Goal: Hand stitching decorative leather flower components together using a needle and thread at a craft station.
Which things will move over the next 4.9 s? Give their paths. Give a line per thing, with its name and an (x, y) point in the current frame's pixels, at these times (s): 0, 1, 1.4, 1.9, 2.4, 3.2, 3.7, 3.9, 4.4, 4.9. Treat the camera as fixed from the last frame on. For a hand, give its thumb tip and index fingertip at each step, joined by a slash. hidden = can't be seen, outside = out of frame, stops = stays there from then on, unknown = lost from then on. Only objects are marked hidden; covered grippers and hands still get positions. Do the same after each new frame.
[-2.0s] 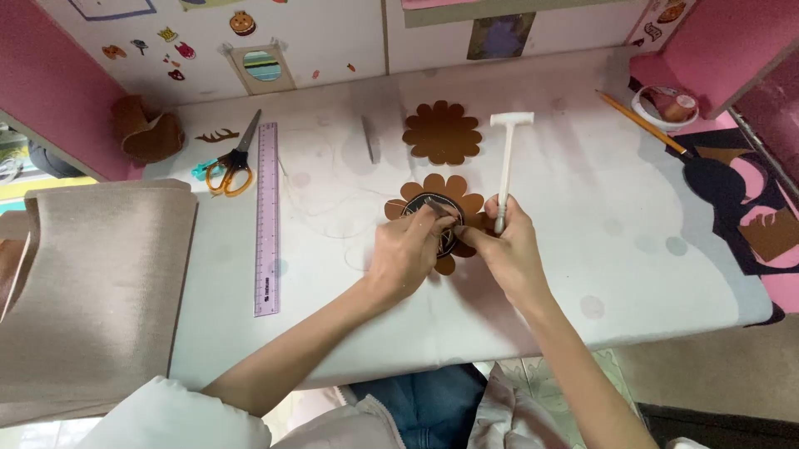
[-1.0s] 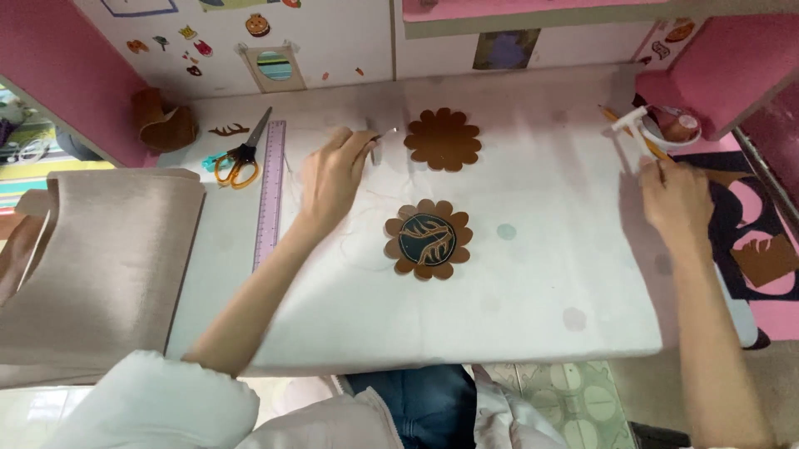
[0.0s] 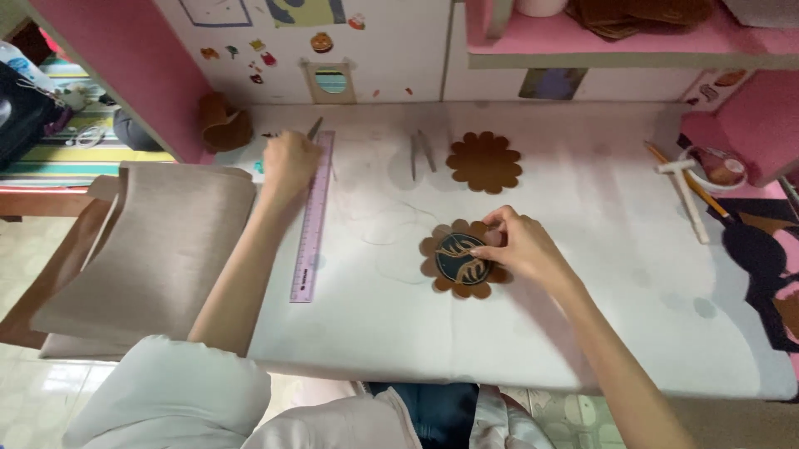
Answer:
brown leather flower with black embroidered center: (463, 258) (594, 127) (552, 115) (450, 72) (496, 54) (472, 60) (475, 56) (472, 58) (469, 60) (440, 88)
sewing needle with tan thread: hidden hidden hidden (324, 90) (340, 77) (288, 74) (325, 80) (334, 88) (331, 88) hidden
left hand: (312, 151)/(310, 156) (78, 12)/(62, 31) outside (356, 115)/(361, 108) (373, 119)/(390, 104) (309, 102)/(324, 97) (357, 118)/(368, 110) (368, 122)/(378, 112) (363, 129)/(375, 114) (370, 127)/(378, 127)
right hand: (475, 259)/(489, 227) (596, 159)/(636, 143) (517, 149)/(522, 146) (418, 116)/(435, 118) (444, 94)/(472, 69) (419, 98)/(448, 61) (421, 91)/(454, 59) (422, 97)/(451, 85) (419, 95)/(443, 73) (418, 112)/(429, 33)

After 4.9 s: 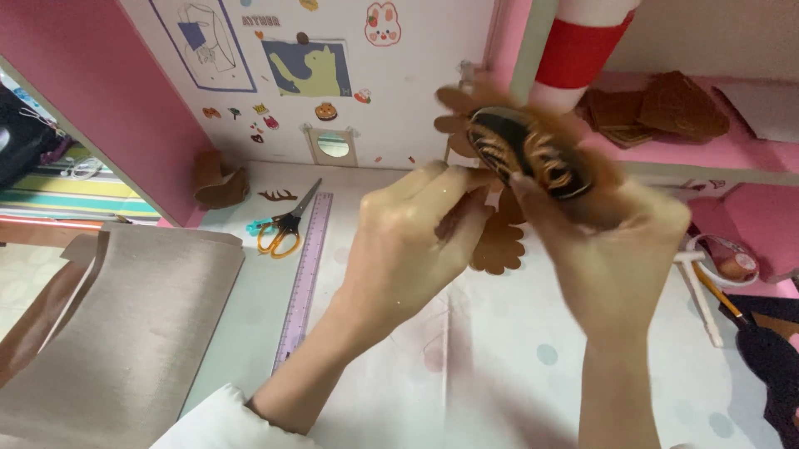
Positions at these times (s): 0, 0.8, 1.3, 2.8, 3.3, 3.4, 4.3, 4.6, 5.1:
brown leather flower with black embroidered center: (529, 152) (539, 133) (512, 136) (655, 100) (584, 118) (574, 121) (558, 123) stops
sewing needle with tan thread: hidden hidden hidden hidden (542, 188) (538, 192) (536, 183) (531, 180) (522, 176)
left hand: (473, 191)/(483, 193) (425, 126)/(416, 158) (461, 160)/(472, 168) (307, 106)/(330, 61) (509, 203)/(529, 193) (507, 203)/(526, 193) (507, 191)/(525, 185) (485, 189)/(496, 210) (457, 192)/(487, 168)
right hand: (523, 181)/(550, 109) (515, 161)/(533, 143) (489, 171)/(496, 150) (623, 142)/(614, 135) (568, 173)/(538, 169) (556, 175)/(533, 171) (535, 182)/(527, 170) (537, 165)/(527, 163) (535, 156)/(530, 169)

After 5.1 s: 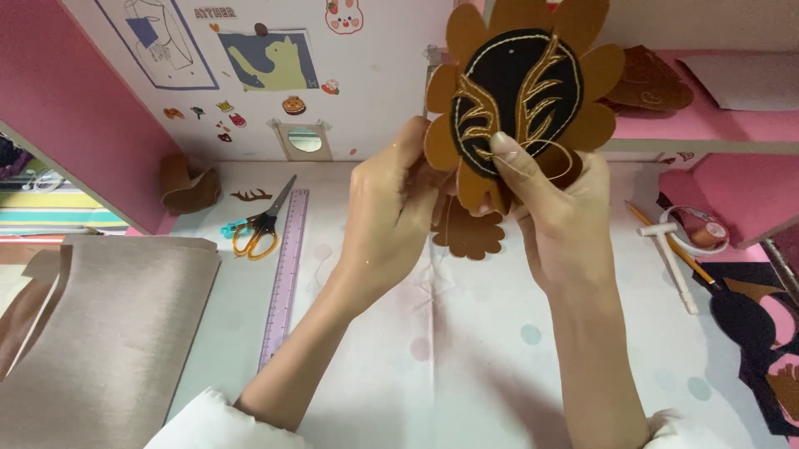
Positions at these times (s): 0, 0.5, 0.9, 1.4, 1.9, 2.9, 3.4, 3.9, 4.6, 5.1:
brown leather flower with black embroidered center: (521, 102) (489, 110) (482, 111) (743, 70) (774, 78) (497, 108) (524, 107) (537, 104) (548, 101) (576, 86)
sewing needle with tan thread: (484, 158) (474, 155) (461, 161) (283, 85) (347, 106) (479, 151) hidden hidden hidden (497, 172)
left hand: (425, 180)/(453, 153) (458, 147)/(463, 154) (446, 150)/(449, 167) (269, 76)/(270, 102) (154, 105)/(170, 103) (469, 168)/(470, 160) (460, 167)/(449, 175) (425, 139)/(422, 143) (401, 127)/(406, 129) (487, 194)/(502, 219)
right hand: (497, 137)/(495, 151) (471, 146)/(492, 178) (466, 143)/(482, 159) (755, 78)/(769, 102) (781, 80)/(785, 75) (489, 150)/(482, 169) (491, 149)/(520, 112) (504, 139)/(502, 138) (515, 129)/(537, 106) (559, 101)/(578, 101)

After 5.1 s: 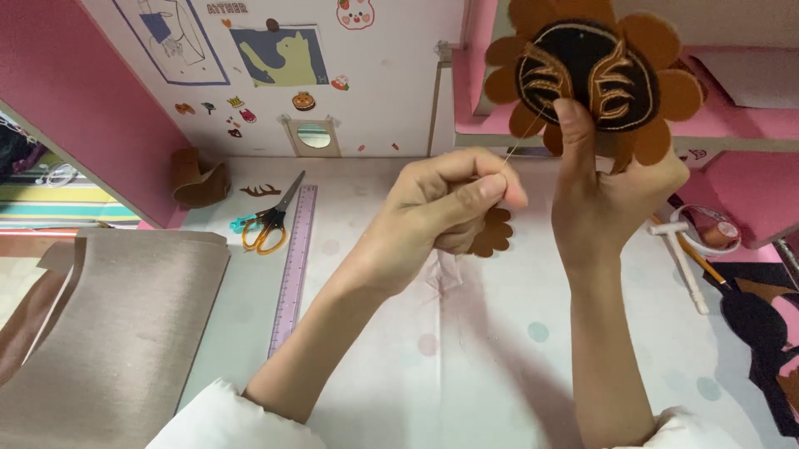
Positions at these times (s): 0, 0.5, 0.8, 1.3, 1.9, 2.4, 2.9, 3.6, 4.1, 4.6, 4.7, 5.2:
brown leather flower with black embroidered center: (589, 77) (642, 57) (585, 64) (521, 94) (498, 114) (548, 84) (515, 107) (776, 92) (624, 63) (550, 92) (550, 92) (541, 94)
sewing needle with tan thread: (508, 162) (426, 164) (392, 164) (464, 138) hidden hidden hidden (86, 70) (274, 110) (521, 162) (522, 164) (518, 151)
left hand: (498, 184)/(512, 211) (408, 333)/(418, 363) (392, 177)/(399, 124) (450, 148)/(449, 158) (446, 164)/(449, 159) (400, 111)/(415, 133) (424, 127)/(436, 137) (68, 61)/(85, 76) (316, 105)/(324, 64) (497, 174)/(511, 161) (491, 177)/(513, 161) (483, 168)/(510, 151)
right hand: (571, 92)/(591, 93) (616, 80)/(642, 98) (551, 110)/(551, 105) (495, 137)/(505, 140) (492, 146)/(505, 155) (509, 139)/(509, 128) (487, 153)/(476, 141) (755, 111)/(758, 67) (605, 117)/(592, 103) (537, 140)/(517, 141) (538, 142)/(516, 142) (537, 142)/(508, 135)

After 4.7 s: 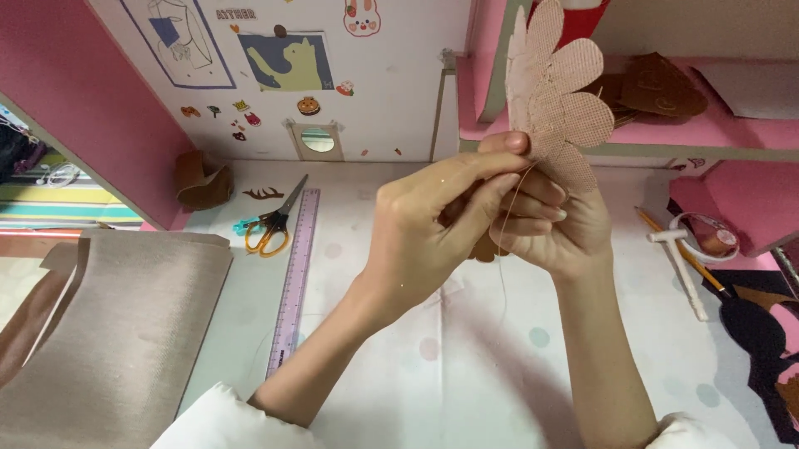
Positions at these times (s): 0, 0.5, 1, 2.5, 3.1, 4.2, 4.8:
brown leather flower with black embroidered center: (553, 100) (544, 101) (537, 101) (505, 172) (481, 190) (478, 190) (469, 183)
sewing needle with tan thread: (527, 168) (523, 156) hidden (493, 170) (471, 161) (472, 170) (471, 158)
left hand: (497, 180)/(518, 166) (488, 172)/(515, 156) (470, 168)/(489, 168) (457, 176)/(490, 175) (446, 159)/(462, 176) (456, 161)/(457, 169) (393, 127)/(423, 102)
right hand: (541, 147)/(520, 148) (540, 147)/(511, 141) (517, 141)/(512, 162) (505, 165)/(508, 170) (563, 141)/(549, 163) (484, 180)/(477, 115) (480, 156)/(496, 159)

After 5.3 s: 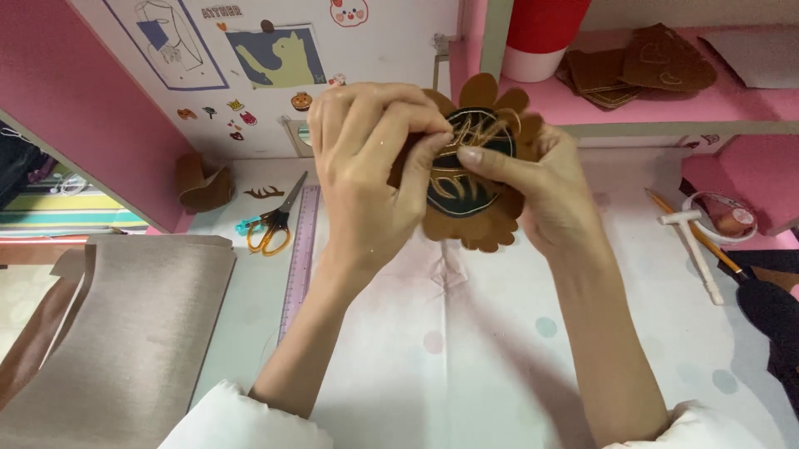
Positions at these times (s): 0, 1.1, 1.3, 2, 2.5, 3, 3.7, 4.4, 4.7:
brown leather flower with black embroidered center: (467, 165) (579, 157) (538, 152) (507, 133) (537, 111) (552, 97) (565, 96) (642, 68) (777, 57)
sewing needle with tan thread: (453, 133) hidden hidden hidden (371, 97) (402, 116) (463, 155) (409, 140) (314, 104)
left hand: (439, 121)/(443, 135) (311, 90)/(327, 80) (474, 171)/(487, 139) (439, 140)/(446, 148) (367, 106)/(373, 108) (431, 117)/(430, 130) (445, 156)/(446, 165) (391, 125)/(395, 73) (306, 94)/(288, 51)
right hand: (461, 160)/(474, 139) (559, 140)/(566, 113) (527, 140)/(518, 144) (522, 127)/(515, 109) (537, 113)/(537, 81) (553, 91)/(571, 78) (532, 123)/(574, 86) (601, 87)/(693, 67) (744, 65)/(777, 100)

